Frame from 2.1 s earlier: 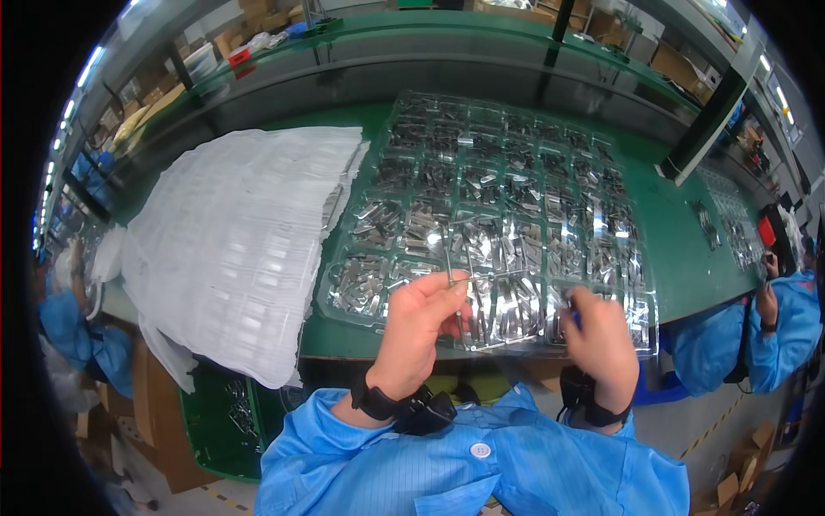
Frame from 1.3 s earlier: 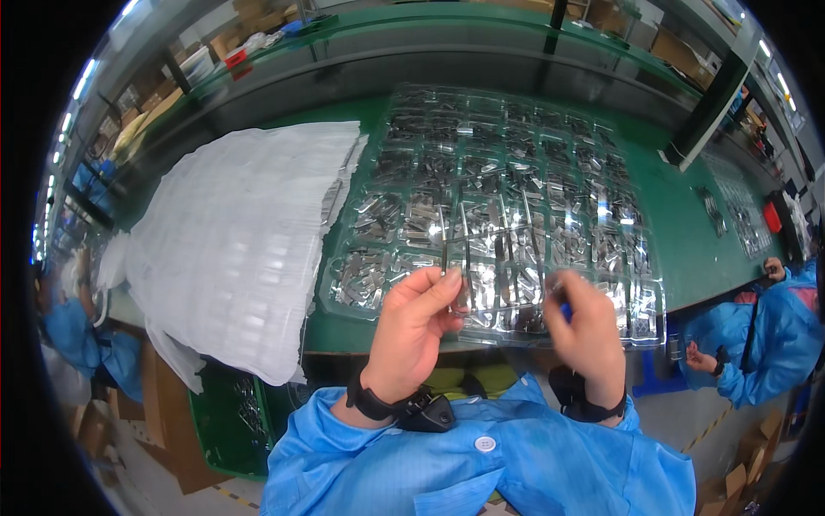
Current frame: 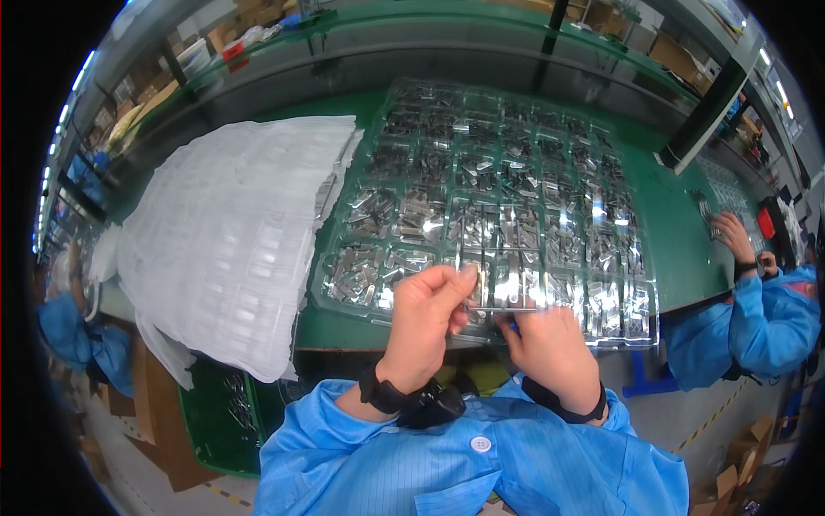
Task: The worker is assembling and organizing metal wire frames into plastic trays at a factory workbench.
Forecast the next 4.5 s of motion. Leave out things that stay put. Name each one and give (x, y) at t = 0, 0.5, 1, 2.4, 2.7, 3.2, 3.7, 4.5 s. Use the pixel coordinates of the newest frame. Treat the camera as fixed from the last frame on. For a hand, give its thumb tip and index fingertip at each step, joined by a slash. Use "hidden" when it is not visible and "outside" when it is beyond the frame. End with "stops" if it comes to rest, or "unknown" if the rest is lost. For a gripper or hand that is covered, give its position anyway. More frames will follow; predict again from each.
metal wire frame: (505, 258) (513, 261) (493, 329) (497, 353) (489, 338) (478, 310) (483, 318) (482, 322)
blue-handled cutters: (509, 324) (586, 277) (566, 337) (525, 315) (572, 288) (561, 291) (520, 326) (522, 328)
left hand: (473, 272)/(475, 291) (480, 278)/(483, 266) (477, 271)/(483, 263) (486, 283)/(490, 284) (468, 259)/(470, 257) (474, 274)/(477, 278) (477, 281)/(484, 287) (478, 283)/(483, 291)
right hand: (503, 328)/(513, 310) (565, 267)/(563, 253) (539, 327)/(530, 314) (523, 319)/(529, 306) (541, 288)/(544, 278) (528, 288)/(527, 281) (501, 329)/(501, 293) (508, 327)/(511, 303)

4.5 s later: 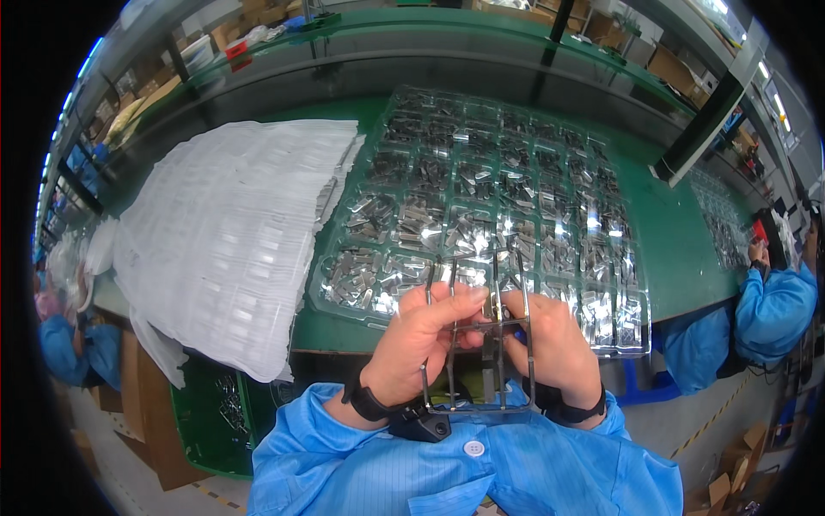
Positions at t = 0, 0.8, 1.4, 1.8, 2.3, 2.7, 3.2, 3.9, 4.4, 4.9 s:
metal wire frame: (478, 328) (479, 330) (464, 303) (475, 273) (475, 277) (468, 278) (469, 283) (459, 274) (456, 255) (465, 273)
blue-handled cutters: (517, 334) (519, 334) (534, 307) (548, 284) (557, 296) (510, 326) (510, 326) (542, 299) (551, 296) (512, 330)
left hand: (476, 289)/(480, 297) (478, 291)/(484, 297) (462, 269)/(464, 264) (465, 272)/(467, 269) (478, 288)/(481, 286) (470, 289)/(476, 292) (475, 296)/(477, 296) (462, 274)/(469, 279) (467, 285)/(472, 290) (463, 286)/(466, 294)
right hand: (503, 334)/(506, 310) (503, 341)/(508, 319) (509, 304)/(504, 300) (520, 282)/(512, 278) (525, 286)/(519, 288) (495, 319)/(497, 294) (496, 325)/(496, 300) (515, 290)/(512, 291) (514, 293)/(517, 283) (496, 330)/(495, 303)

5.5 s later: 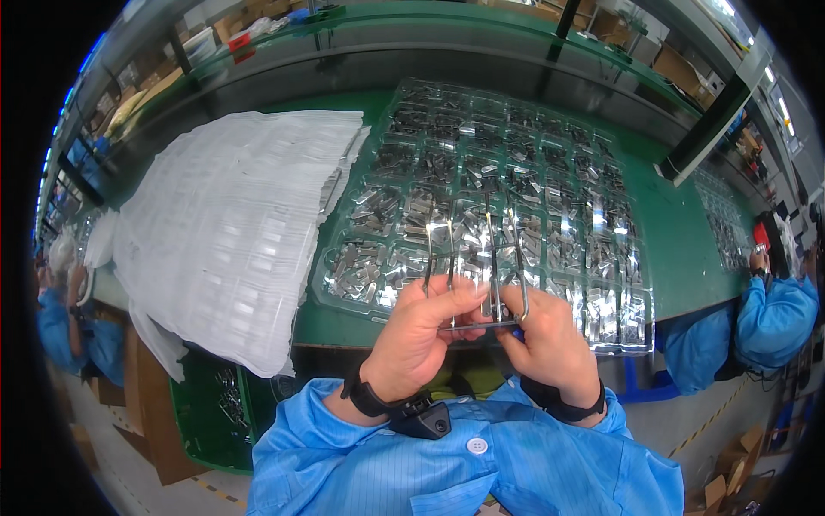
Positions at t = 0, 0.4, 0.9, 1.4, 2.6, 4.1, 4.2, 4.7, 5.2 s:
metal wire frame: (474, 268) (473, 267) (469, 262) (275, 221) hidden hidden hidden hidden hidden
blue-handled cutters: (512, 330) (510, 328) (551, 299) (600, 343) (505, 387) (663, 286) (632, 186) (608, 48) (801, 295)
white foam sheet: (232, 232) (232, 232) (232, 232) (232, 232) (232, 232) (132, 125) (145, 62) (329, 49) (564, 120)
left hand: (476, 285)/(479, 291) (476, 285)/(476, 290) (466, 266)/(464, 272) (272, 259)/(286, 243) (175, 326)/(155, 321) unknown
right hand: (500, 330)/(501, 300) (499, 329)/(509, 311) (538, 297)/(552, 291) (569, 336)/(563, 325) (492, 401)/(477, 388) (587, 303)/(616, 161) (542, 210)/(630, 24) (524, 11)/outside (747, 273)/(786, 211)

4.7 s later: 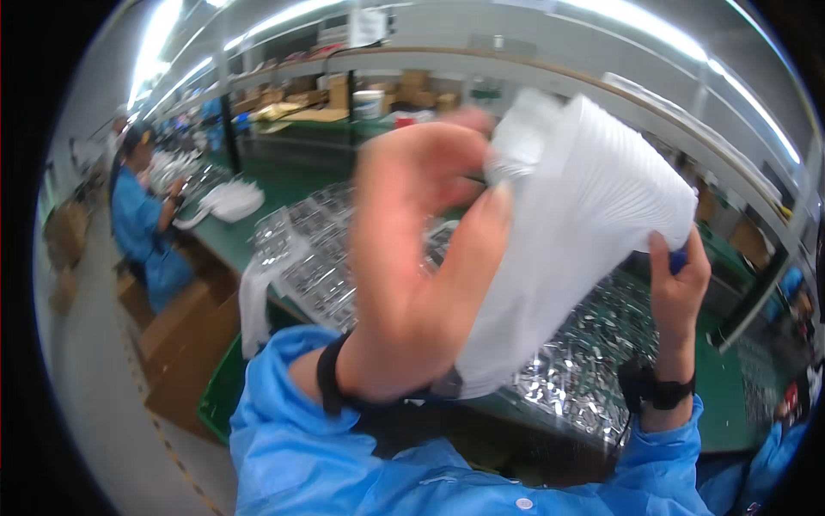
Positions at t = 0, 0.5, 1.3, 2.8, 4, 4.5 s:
blue-handled cutters: (678, 258) (759, 359) (794, 370) (711, 384) (693, 443) (689, 369)
white foam sheet: (574, 226) (654, 284) (651, 381) (218, 213) (247, 222) (247, 222)
left hand: (492, 217)/(483, 144) (588, 282)/(634, 183) (501, 477)/(517, 441) (226, 250)/(228, 244) (241, 193)/(237, 189) (443, 411)/(450, 411)
right hand: (651, 236)/(658, 221) (725, 354)/(746, 321) (784, 370)/(771, 342) (700, 380)/(699, 373) (687, 428)/(688, 425) (681, 379)/(685, 378)

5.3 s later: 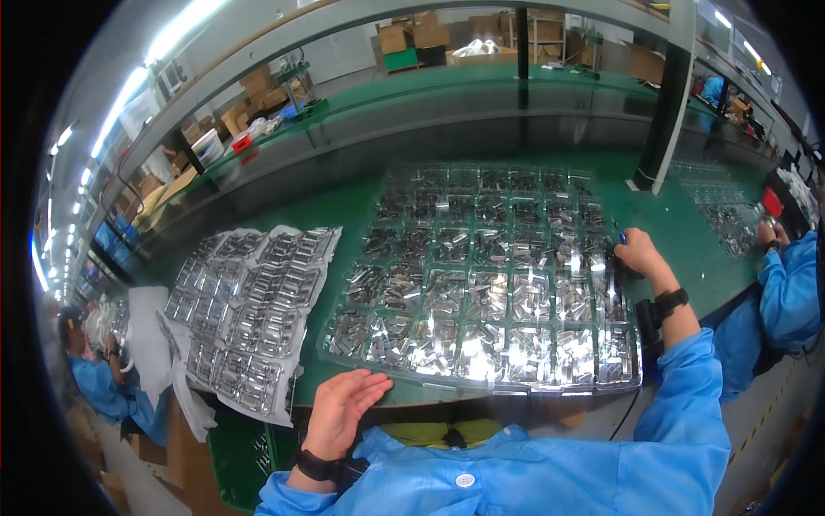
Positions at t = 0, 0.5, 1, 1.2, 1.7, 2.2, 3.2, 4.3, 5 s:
blue-handled cutters: (621, 237) (638, 253) (625, 256) (623, 246) (609, 233) (600, 220) (559, 209) (585, 177) (609, 204)
clear tray of metal parts: (487, 271) (500, 256) (493, 238) (495, 227) (490, 200) (497, 184) (494, 153) (497, 157) (518, 162)
left hand: (357, 374)/(371, 373) (368, 310)/(372, 315) (381, 250)/(383, 248) (385, 230)/(382, 225) (387, 197)/(383, 190) (394, 168)/(392, 164) (425, 171)/(416, 157) (426, 179)/(415, 167) (443, 179)/(433, 168)
right hand: (620, 248)/(625, 245) (629, 250)/(632, 253) (614, 253)/(617, 256) (612, 248)/(613, 253) (596, 230)/(596, 235) (590, 219)/(590, 224) (547, 195)/(543, 201) (593, 184)/(585, 173) (610, 214)/(605, 197)

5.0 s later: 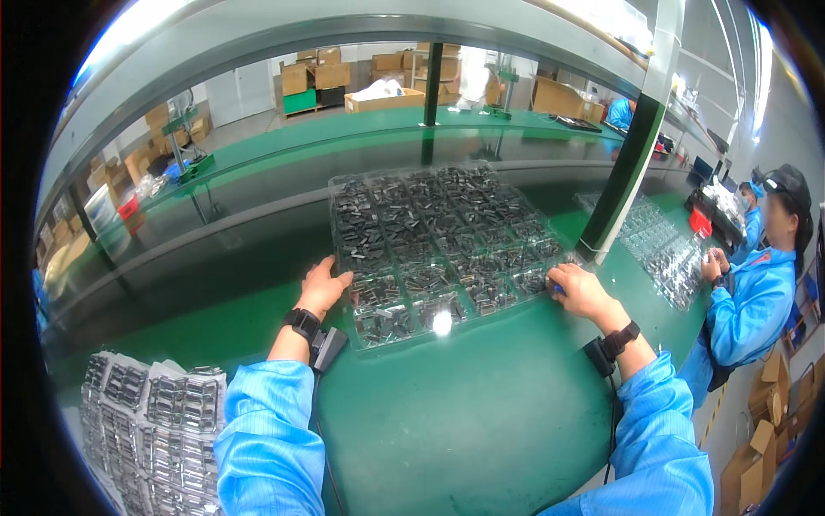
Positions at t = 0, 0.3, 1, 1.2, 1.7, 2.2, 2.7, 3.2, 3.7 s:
blue-handled cutters: (557, 285) (582, 287) (552, 347) (543, 352) (706, 133) (633, 46) outside outside outside
left hand: (349, 273)/(334, 256) (318, 257)/(306, 249) (299, 123)/(298, 103) outside outside outside outside outside outside
right hand: (559, 296)/(552, 277) (574, 291)/(569, 269) (542, 366)/(541, 353) (536, 368)/(535, 354) (683, 138)/(679, 123) outside outside outside outside

